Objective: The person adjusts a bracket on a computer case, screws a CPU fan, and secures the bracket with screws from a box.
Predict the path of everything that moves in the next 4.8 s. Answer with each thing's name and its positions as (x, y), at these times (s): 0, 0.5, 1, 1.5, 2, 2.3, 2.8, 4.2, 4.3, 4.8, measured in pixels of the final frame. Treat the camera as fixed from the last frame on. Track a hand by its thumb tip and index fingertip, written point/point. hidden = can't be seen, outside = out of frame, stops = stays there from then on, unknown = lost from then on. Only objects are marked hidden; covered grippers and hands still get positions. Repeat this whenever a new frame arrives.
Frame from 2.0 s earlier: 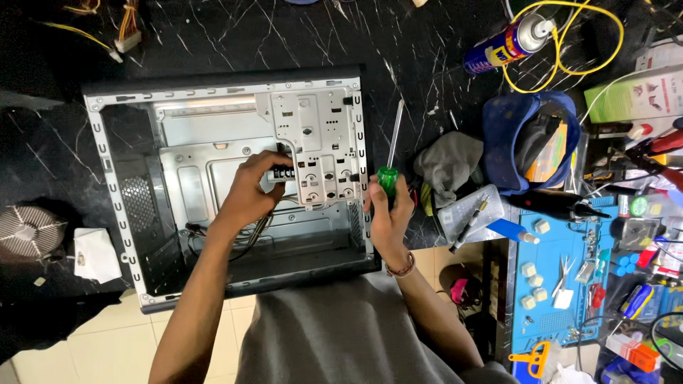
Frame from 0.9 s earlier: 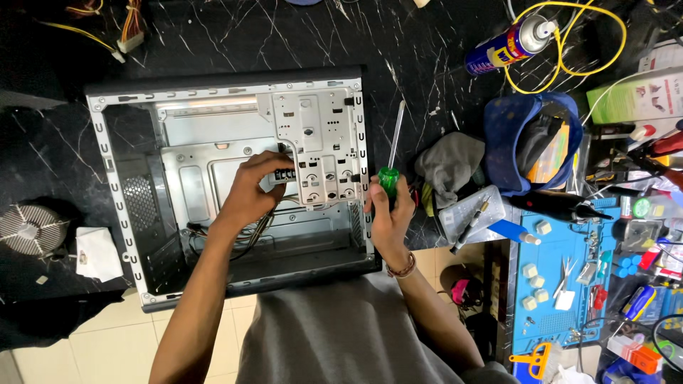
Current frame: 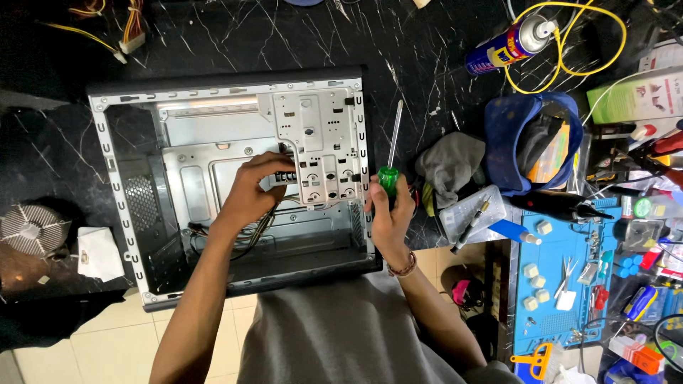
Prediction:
black ribbed drive bracket: (286, 177) (286, 175) (286, 178) (284, 174) (275, 174) (254, 178) (255, 192) (260, 200) (262, 200) (281, 198)
left hand: (280, 189)/(299, 172) (284, 186)/(300, 168) (283, 188)/(299, 170) (282, 185)/(292, 169) (269, 181)/(271, 175) (227, 184)/(230, 182) (233, 200)/(236, 195) (248, 212)/(241, 204) (262, 212)/(254, 201) (282, 205)/(287, 192)

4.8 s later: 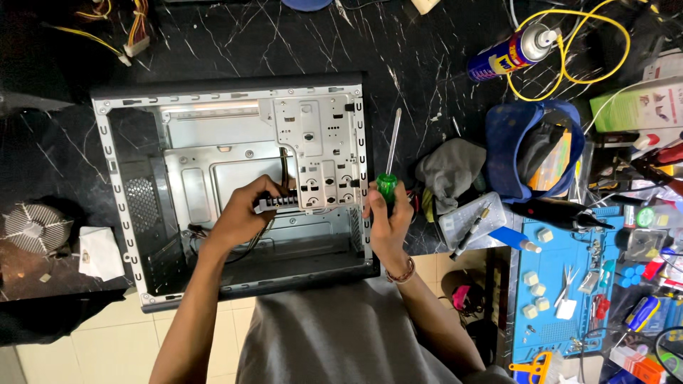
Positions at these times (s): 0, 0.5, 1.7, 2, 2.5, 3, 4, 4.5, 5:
left hand: (281, 209)/(286, 196) (284, 210)/(289, 196) (284, 211)/(289, 196) (287, 211)/(294, 190) (287, 211)/(298, 192) stops

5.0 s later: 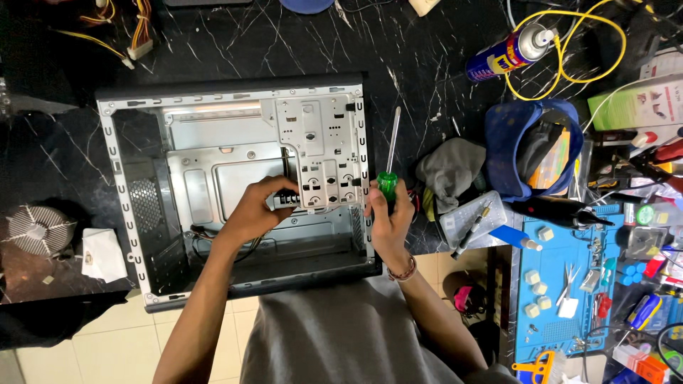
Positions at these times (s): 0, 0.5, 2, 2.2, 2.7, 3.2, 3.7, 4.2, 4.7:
black ribbed drive bracket: (287, 199) (288, 199) (286, 197) (283, 199) (252, 180) (257, 174) (259, 173) (258, 170) (252, 179)
left hand: (291, 213)/(302, 193) (293, 211)/(304, 193) (280, 210)/(292, 184) (268, 212)/(277, 192) (230, 192)/(238, 178) (235, 189)/(242, 173) (233, 188)/(245, 171) (222, 191)/(242, 174) (220, 189)/(243, 173)

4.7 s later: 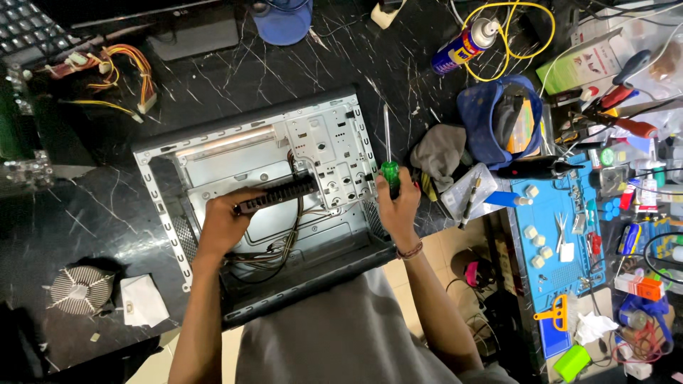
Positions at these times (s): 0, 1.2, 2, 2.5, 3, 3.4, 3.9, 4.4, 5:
left hand: (249, 210)/(268, 192) (259, 212)/(275, 196) (257, 205)/(271, 191) (256, 207)/(269, 190) (258, 207)/(273, 193) (257, 207)/(270, 193) (266, 203)/(271, 195) (268, 202)/(272, 192) (267, 195)/(269, 187)

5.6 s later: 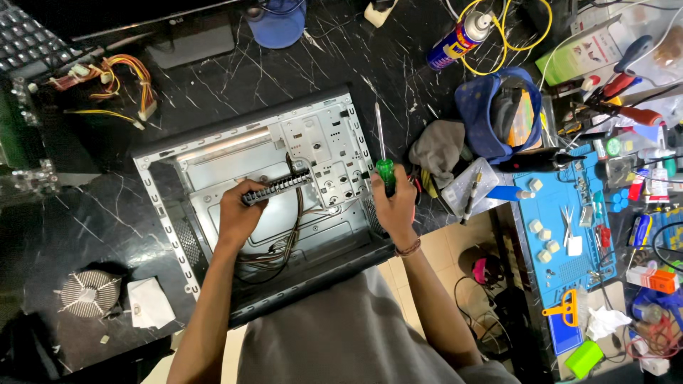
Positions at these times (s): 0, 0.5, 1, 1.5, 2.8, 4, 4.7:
black ribbed drive bracket: (276, 189) (280, 195) (284, 200) (277, 194) (291, 195) (302, 191) (302, 193)
left hand: (261, 199)/(266, 190) (263, 206)/(270, 196) (264, 206)/(270, 198) (263, 203)/(264, 197) (280, 209)/(287, 196) (304, 196)/(312, 187) (308, 197)/(313, 183)

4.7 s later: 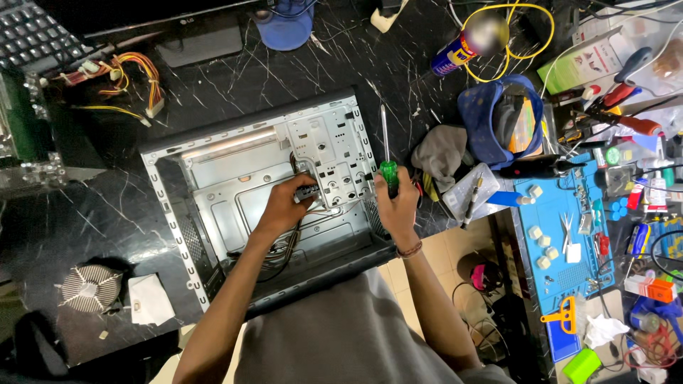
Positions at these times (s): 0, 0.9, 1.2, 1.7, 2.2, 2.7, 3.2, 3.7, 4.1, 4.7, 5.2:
black ribbed drive bracket: (306, 193) (287, 208) (287, 211) (291, 213) (292, 215) (288, 214) (290, 215) (290, 210) (302, 213) (309, 207) (311, 208)
left hand: (312, 197)/(317, 183) (264, 227)/(268, 223) (263, 228)/(265, 224) (274, 227)/(277, 219) (274, 228)/(281, 218) (275, 225)/(278, 213) (278, 225)/(278, 219) (275, 218)/(280, 212) (303, 220)/(309, 205) (311, 213)/(319, 199) (316, 222)/(320, 195)

